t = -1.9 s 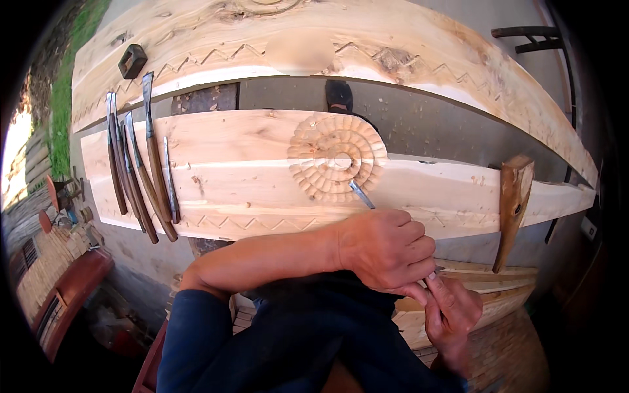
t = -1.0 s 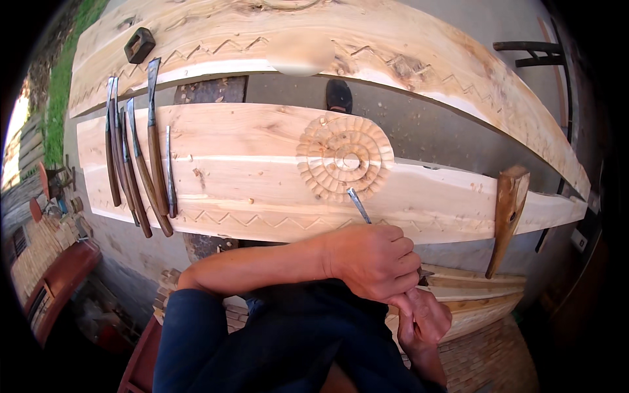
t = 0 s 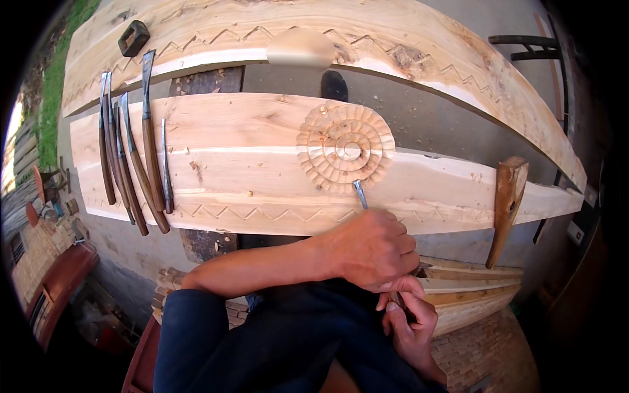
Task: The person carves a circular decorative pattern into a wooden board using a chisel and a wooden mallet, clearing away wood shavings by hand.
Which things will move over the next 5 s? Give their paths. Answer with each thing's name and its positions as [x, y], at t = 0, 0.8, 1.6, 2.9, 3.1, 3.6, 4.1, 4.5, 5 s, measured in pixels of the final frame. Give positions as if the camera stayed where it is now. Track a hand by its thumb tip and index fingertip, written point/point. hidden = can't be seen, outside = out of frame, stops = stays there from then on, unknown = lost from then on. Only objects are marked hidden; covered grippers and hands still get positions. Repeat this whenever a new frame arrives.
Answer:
narrow gouge chisel with wooden handle: [380, 248] [380, 250] [383, 251] [393, 242] [392, 239] [380, 252] [389, 243] [440, 220] [397, 228]
left hand: [407, 287]/[390, 264] [415, 292]/[390, 268] [411, 290]/[387, 264] [428, 271]/[405, 251] [429, 267]/[405, 250] [394, 274]/[389, 267] [411, 276]/[402, 258] [369, 251]/[369, 240] [369, 233]/[381, 217]
right hand: [391, 303]/[384, 288] [385, 313]/[385, 287] [386, 301]/[383, 290] [403, 294]/[402, 270] [405, 289]/[401, 270] [401, 291]/[395, 292] [401, 285]/[400, 266] [428, 268]/[428, 244] [401, 278]/[393, 268]

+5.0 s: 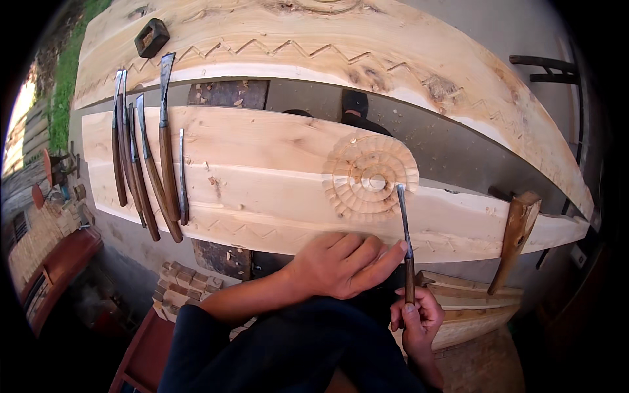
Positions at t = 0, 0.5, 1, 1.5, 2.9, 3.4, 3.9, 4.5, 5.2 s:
narrow gouge chisel with wooden handle: [409, 252] [369, 289] [340, 277] [343, 271] [370, 274] [362, 268] [323, 259] [357, 231] [452, 235]
left hand: [382, 257]/[396, 245] [378, 247]/[388, 235] [357, 242]/[369, 229] [354, 234]/[374, 223] [363, 240]/[380, 219] [368, 246]/[380, 230] [329, 234]/[335, 212] [328, 230]/[317, 196] [394, 258]/[397, 235]
right hand: [407, 301]/[400, 290] [369, 320]/[375, 313] [297, 320]/[326, 316] [302, 311]/[333, 306] [337, 313]/[364, 311] [326, 309]/[344, 303] [285, 314]/[306, 305] [290, 320]/[273, 304] [559, 349]/[496, 287]

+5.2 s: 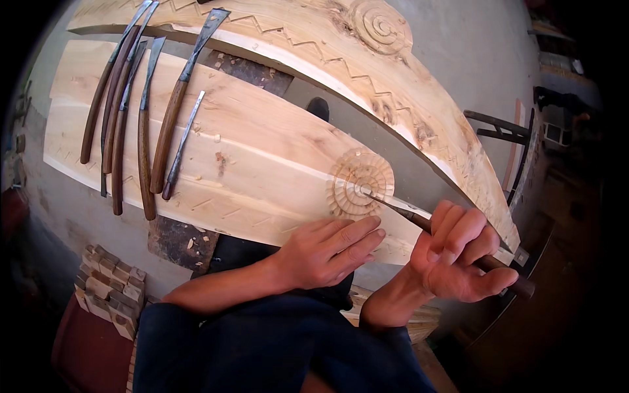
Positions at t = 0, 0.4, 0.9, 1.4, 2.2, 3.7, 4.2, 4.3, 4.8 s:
narrow gouge chisel with wooden handle: [437, 229] [421, 237] [417, 231] [416, 226] [424, 219] [434, 214] [419, 229] stops
left hand: [368, 254]/[381, 234] [369, 245]/[376, 207] [370, 239]/[377, 196] [369, 237]/[374, 194] [373, 239]/[377, 193] [377, 239]/[385, 190] [368, 245]/[382, 197] [370, 243]/[385, 193] [371, 248]/[385, 186]
right hand: [517, 285]/[465, 261] [514, 319]/[459, 282] [503, 330]/[453, 276] [510, 316]/[452, 266] [525, 299]/[461, 257] [536, 243]/[480, 245] [512, 241]/[470, 253] [510, 254]/[467, 259] [506, 290]/[455, 269]

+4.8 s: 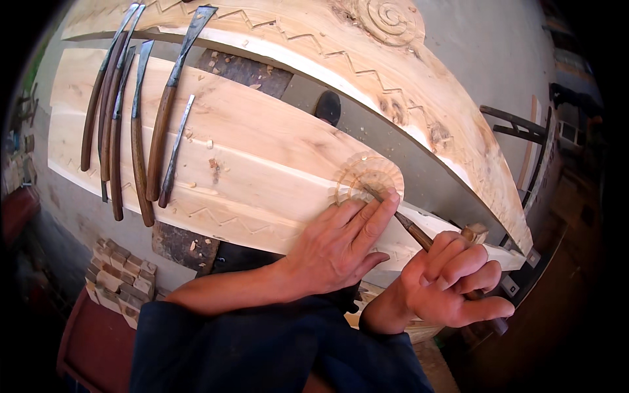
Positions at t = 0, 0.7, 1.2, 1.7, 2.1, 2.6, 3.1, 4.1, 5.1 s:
narrow gouge chisel with wooden handle: [427, 244] [393, 253] [244, 260] [147, 231] [78, 147] [125, 134] [123, 137] [121, 142] [121, 142]
wide flat chisel with wooden handle: [137, 131] [137, 131] [137, 131] [137, 131] [137, 131] [137, 131] [137, 131] [205, 255] [467, 226]
left hand: [377, 256]/[393, 194] [359, 255]/[359, 201] [232, 244]/[229, 213] [141, 216]/[142, 194] [75, 130]/[79, 115] [141, 95]/[146, 85] [148, 122]/[140, 102] [207, 243]/[208, 247] [345, 255]/[353, 248]
right hand: [510, 318]/[460, 291] [485, 305]/[424, 292] [266, 293]/[283, 265] [327, 240]/[335, 233] [339, 227]/[340, 228] [345, 228]/[344, 227] [343, 228]/[342, 228] [328, 269]/[344, 274] [516, 253]/[456, 221]

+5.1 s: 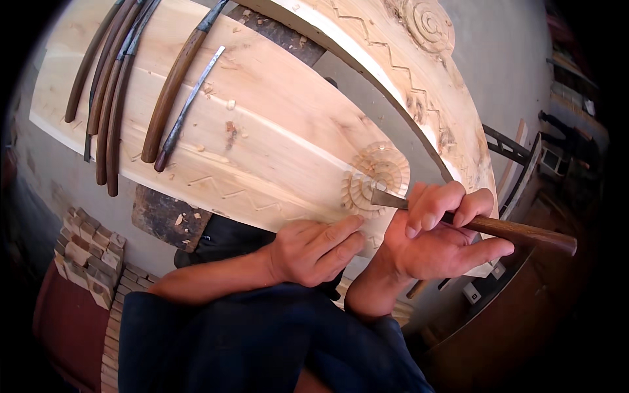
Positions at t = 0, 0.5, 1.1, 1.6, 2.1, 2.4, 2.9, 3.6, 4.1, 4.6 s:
wide flat chisel with wooden handle: [472, 222] [462, 206] [461, 200] [457, 192] [418, 277] [374, 273] [368, 254] [368, 256] [367, 251] [365, 257]
left hand: [346, 241]/[357, 234] [351, 233]/[360, 218] [355, 231]/[357, 220] [354, 230]/[354, 220] [350, 258]/[370, 251] [343, 239]/[377, 227] [343, 236]/[374, 220] [345, 234]/[370, 219] [342, 226]/[370, 212] [339, 226]/[369, 217]
right hand: [509, 251]/[464, 216] [502, 234]/[443, 201] [499, 227]/[433, 197] [497, 211]/[438, 191] [450, 305]/[417, 245] [386, 309]/[380, 261] [370, 276]/[375, 253] [370, 272]/[375, 255] [369, 266]/[375, 249] [369, 273]/[374, 255]

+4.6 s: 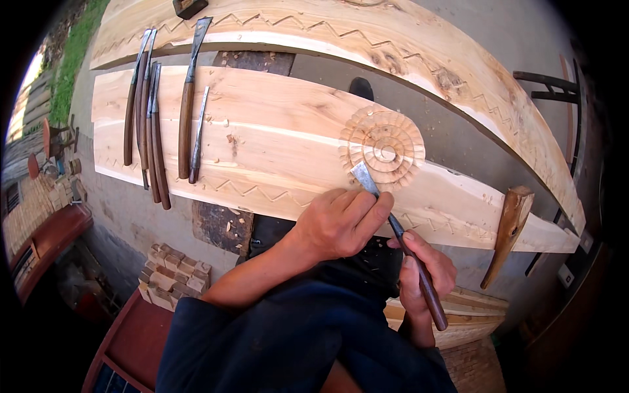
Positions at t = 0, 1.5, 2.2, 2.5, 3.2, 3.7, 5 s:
wide flat chisel with wooden handle: [402, 239] [392, 227] [391, 228] [390, 227] [388, 228] [384, 226] [380, 225]
left hand: [367, 209]/[390, 191] [367, 186]/[382, 171] [365, 190]/[383, 175] [363, 186]/[382, 171] [362, 189]/[382, 172] [364, 186]/[381, 172] [364, 178]/[380, 169]
right hand: [406, 256]/[408, 234] [391, 241]/[399, 220] [389, 241]/[398, 221] [391, 240]/[399, 219] [386, 240]/[395, 219] [382, 239]/[392, 219] [378, 240]/[388, 215]

